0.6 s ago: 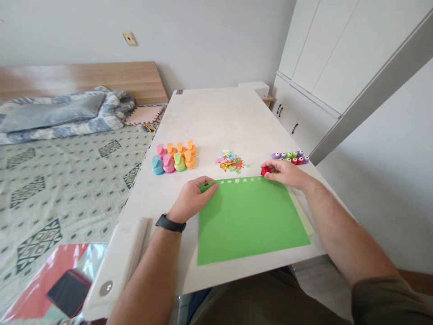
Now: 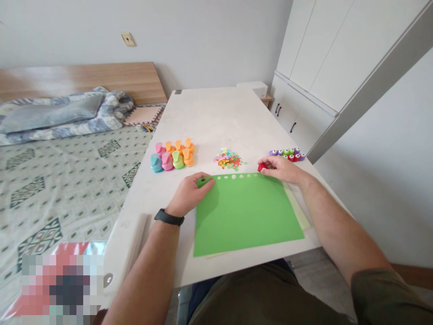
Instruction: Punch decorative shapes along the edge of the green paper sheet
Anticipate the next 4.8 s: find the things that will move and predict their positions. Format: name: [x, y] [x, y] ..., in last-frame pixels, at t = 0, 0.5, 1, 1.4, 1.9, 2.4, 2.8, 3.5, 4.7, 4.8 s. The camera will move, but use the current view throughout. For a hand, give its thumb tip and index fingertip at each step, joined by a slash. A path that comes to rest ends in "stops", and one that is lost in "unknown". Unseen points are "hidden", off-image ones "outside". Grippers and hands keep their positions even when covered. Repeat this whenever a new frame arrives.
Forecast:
right hand: [261, 173]/[257, 166] [260, 173]/[256, 167] [260, 172]/[256, 167] [259, 172]/[256, 168] [260, 172]/[256, 168] [260, 171]/[256, 168] [259, 170]/[256, 166] [260, 169]/[257, 166] [262, 181]/[256, 174] [262, 181]/[256, 174]

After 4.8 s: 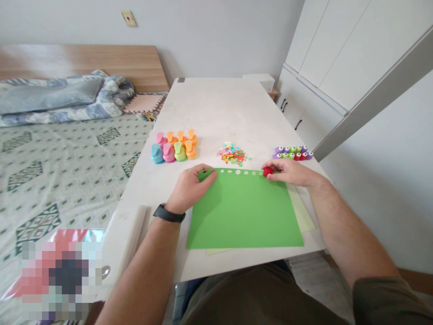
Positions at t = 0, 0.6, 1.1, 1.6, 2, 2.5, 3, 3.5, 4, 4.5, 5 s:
left hand: [218, 174]/[216, 174] [217, 174]/[216, 174] [217, 173]/[216, 174] [218, 174]/[215, 175] [219, 169]/[212, 153] [265, 181]/[257, 170] [254, 175]/[256, 173] [255, 175]/[257, 173] [257, 174]/[257, 174] [260, 174]/[259, 171] [269, 189]/[261, 173]

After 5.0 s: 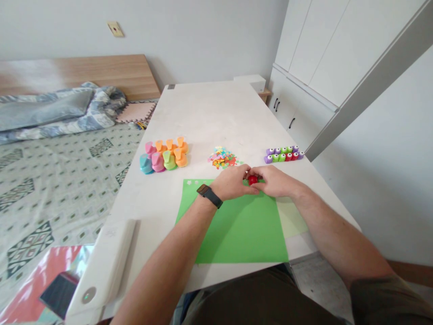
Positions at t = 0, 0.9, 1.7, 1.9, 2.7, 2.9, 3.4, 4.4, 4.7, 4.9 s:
green paper sheet: [230, 218] [229, 225] [228, 225] [228, 224] [228, 227] stops
small red craft punch: [253, 180] [251, 181] [250, 181] [250, 181] [249, 168] [249, 169] [248, 171] [249, 173] [254, 175] [258, 178]
left hand: [260, 193]/[252, 177] [258, 192]/[249, 180] [256, 192]/[249, 181] [257, 192]/[250, 180] [233, 185]/[235, 186] [234, 186]/[235, 187] [238, 188]/[234, 188] [242, 188]/[238, 188] [242, 188]/[241, 188] [241, 187]/[241, 188]
right hand: [254, 187]/[248, 182] [252, 188]/[247, 184] [252, 188]/[246, 184] [251, 188]/[246, 183] [247, 171]/[245, 167] [248, 167]/[246, 167] [247, 170]/[246, 169] [247, 174]/[247, 171] [252, 172]/[251, 175] [249, 171]/[256, 179]

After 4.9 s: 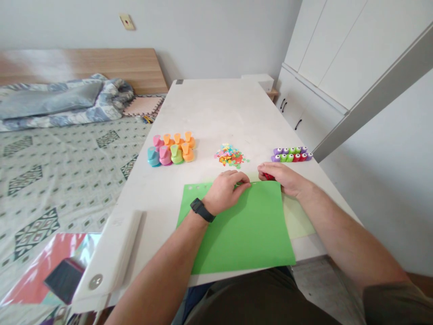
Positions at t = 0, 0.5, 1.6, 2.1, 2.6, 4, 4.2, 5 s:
small red craft punch: [267, 176] [266, 177] [264, 176] [264, 177] [263, 178] [262, 163] [263, 161] [257, 163]
left hand: [249, 184]/[249, 185] [248, 182]/[248, 184] [249, 183]/[249, 185] [250, 183]/[250, 185] [249, 184]/[249, 187] [246, 185]/[248, 184] [245, 185]/[247, 183] [246, 185]/[247, 177]
right hand: [258, 169]/[264, 177] [255, 182]/[252, 180] [253, 184]/[254, 182] [252, 183]/[253, 183] [252, 185]/[253, 184] [256, 159]/[254, 160] [260, 166]/[255, 160] [257, 157]/[253, 159]

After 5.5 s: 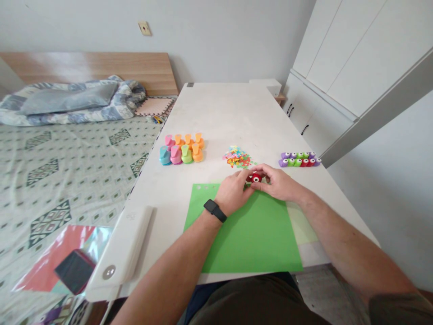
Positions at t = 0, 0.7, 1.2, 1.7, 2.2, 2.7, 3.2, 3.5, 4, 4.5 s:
small red craft punch: [255, 178] [223, 158] [161, 168] [159, 170] [163, 169] stops
small purple craft punch: [285, 155] [285, 155] [285, 155] [285, 155] [285, 155] [285, 155] [283, 150] [267, 165] [265, 175] [264, 181]
left hand: [255, 185]/[254, 177] [226, 163]/[223, 161] [169, 168]/[161, 172] [170, 169]/[154, 171] [228, 178]/[225, 171] [225, 184]/[224, 187] stops
right hand: [253, 186]/[251, 171] [264, 190]/[257, 186] [263, 191]/[258, 187] [263, 191]/[257, 188] [265, 187]/[261, 184] [288, 155]/[288, 150] [285, 148]/[285, 149] [273, 165]/[270, 164] [267, 178]/[263, 172] [265, 187]/[259, 178]

